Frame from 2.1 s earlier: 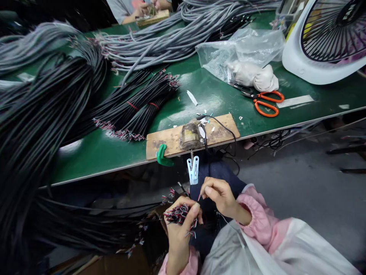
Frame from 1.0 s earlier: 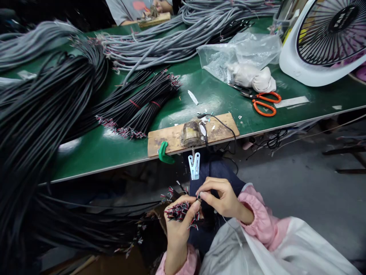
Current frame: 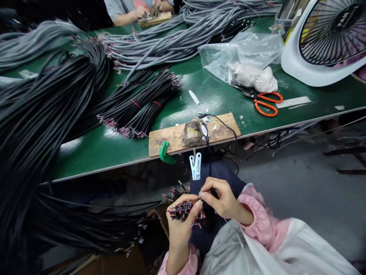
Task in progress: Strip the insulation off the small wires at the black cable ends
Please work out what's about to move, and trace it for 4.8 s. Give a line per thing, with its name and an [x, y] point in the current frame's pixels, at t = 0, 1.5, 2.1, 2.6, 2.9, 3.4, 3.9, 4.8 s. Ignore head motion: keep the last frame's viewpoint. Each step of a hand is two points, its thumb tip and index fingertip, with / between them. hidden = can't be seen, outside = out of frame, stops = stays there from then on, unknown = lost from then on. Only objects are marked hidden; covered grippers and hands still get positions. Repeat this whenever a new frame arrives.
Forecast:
left hand: [201, 200]/[199, 205] [200, 205]/[199, 211] [202, 204]/[200, 212] [197, 202]/[192, 200] [198, 201]/[194, 200] [199, 201]/[196, 202] [201, 201]/[198, 198] [202, 207]/[197, 212]

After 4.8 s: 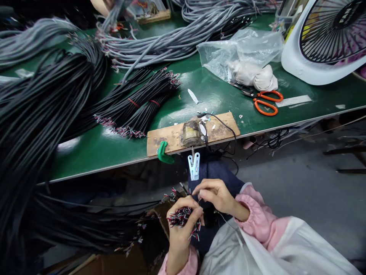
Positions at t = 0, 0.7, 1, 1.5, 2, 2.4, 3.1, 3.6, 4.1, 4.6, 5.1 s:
bundle of black cables with red and white wire ends: [180, 217] [178, 214] [180, 214] [182, 212] [182, 213] [178, 214] [176, 214] [178, 216] [180, 213] [180, 206] [171, 196]
left hand: [201, 207]/[196, 212] [199, 203]/[193, 201] [201, 203]/[195, 201] [201, 202]/[197, 200] [201, 202]/[199, 205] [198, 203]/[196, 208] [198, 204]/[196, 210] [197, 203]/[196, 208] [200, 202]/[198, 208] [202, 200]/[199, 206] [197, 186]/[193, 192]
right hand: [197, 192]/[193, 197] [200, 194]/[198, 199] [200, 196]/[198, 200] [200, 194]/[199, 199] [199, 196]/[201, 201] [197, 196]/[200, 202] [196, 199]/[200, 205] [198, 195]/[197, 200] [199, 202]/[191, 201] [201, 192]/[203, 195] [195, 155]/[184, 172]

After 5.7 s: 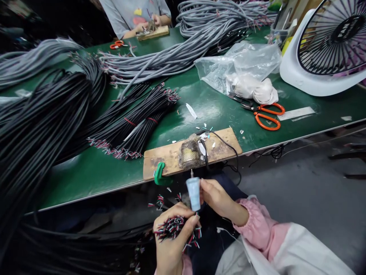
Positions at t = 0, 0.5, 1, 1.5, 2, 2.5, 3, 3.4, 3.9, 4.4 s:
bundle of black cables with red and white wire ends: [171, 228] [177, 239] [193, 247] [191, 250] [191, 249] [197, 252] [191, 249] [187, 250] [188, 253] [187, 258]
left hand: [198, 214]/[195, 222] [202, 225]/[199, 236] [213, 231]/[212, 241] [212, 233]/[211, 244] [212, 234]/[210, 245] [218, 240]/[217, 249] [212, 233]/[210, 242] [210, 232]/[208, 243] [211, 236]/[209, 248] [209, 236]/[207, 246]
right hand: [201, 181]/[193, 199] [202, 219]/[197, 220] [206, 231]/[209, 231] [208, 234]/[212, 233] [206, 235]/[216, 237] [217, 238]/[220, 238] [213, 233]/[218, 238] [213, 229]/[211, 234] [209, 239]/[216, 243] [208, 237]/[214, 240]

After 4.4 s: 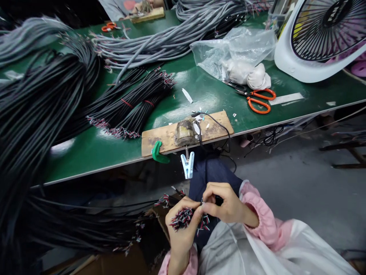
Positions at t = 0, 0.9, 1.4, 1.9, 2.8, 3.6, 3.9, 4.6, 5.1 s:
bundle of black cables with red and white wire ends: [182, 218] [181, 243] [178, 237] [176, 216] [174, 211] [178, 212] [178, 213] [170, 203] [170, 206]
left hand: [202, 204]/[200, 211] [203, 223]/[200, 232] [201, 218]/[199, 226] [199, 205]/[199, 212] [195, 200]/[195, 210] [195, 199]/[198, 192] [196, 202]/[199, 205] [192, 189]/[196, 190] [193, 190]/[196, 192]
right hand: [201, 201]/[206, 206] [211, 208]/[209, 214] [203, 218]/[195, 214] [197, 196]/[204, 208] [196, 197]/[192, 199] [193, 194]/[190, 200] [193, 192]/[191, 197] [189, 153]/[183, 169] [200, 158]/[187, 175]

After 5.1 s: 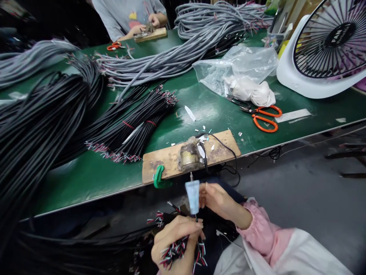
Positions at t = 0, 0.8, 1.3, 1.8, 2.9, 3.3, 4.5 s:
bundle of black cables with red and white wire ends: [174, 251] [182, 244] [190, 257] outside [175, 240] [170, 244] [174, 242]
left hand: [198, 225]/[203, 230] [197, 224]/[186, 216] [199, 238]/[198, 237] outside [198, 223]/[201, 230] [200, 226]/[199, 230] [201, 225]/[199, 233]
right hand: [206, 184]/[191, 202] [209, 238]/[204, 221] [198, 235]/[200, 234] unknown

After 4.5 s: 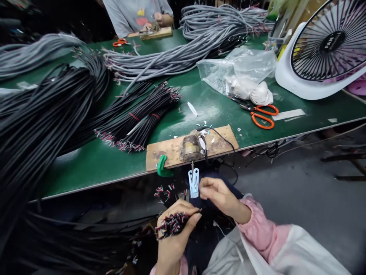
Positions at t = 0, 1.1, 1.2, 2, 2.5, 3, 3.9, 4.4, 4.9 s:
bundle of black cables with red and white wire ends: [174, 224] [163, 219] [165, 217] [183, 222] [187, 245] [189, 236] [186, 232] [179, 238] [179, 240]
left hand: [200, 210]/[198, 217] [192, 201]/[193, 212] [193, 200]/[194, 210] [202, 209]/[203, 220] [203, 227]/[206, 233] [206, 222]/[207, 230] [206, 218]/[205, 227] [199, 222]/[201, 231] [199, 225]/[199, 235]
right hand: [200, 192]/[200, 195] [194, 171]/[185, 188] [195, 171]/[186, 188] [201, 208]/[201, 207] [196, 196]/[196, 200] [197, 234]/[198, 229] [201, 218]/[205, 220] [201, 228]/[197, 222] [200, 226]/[201, 227]

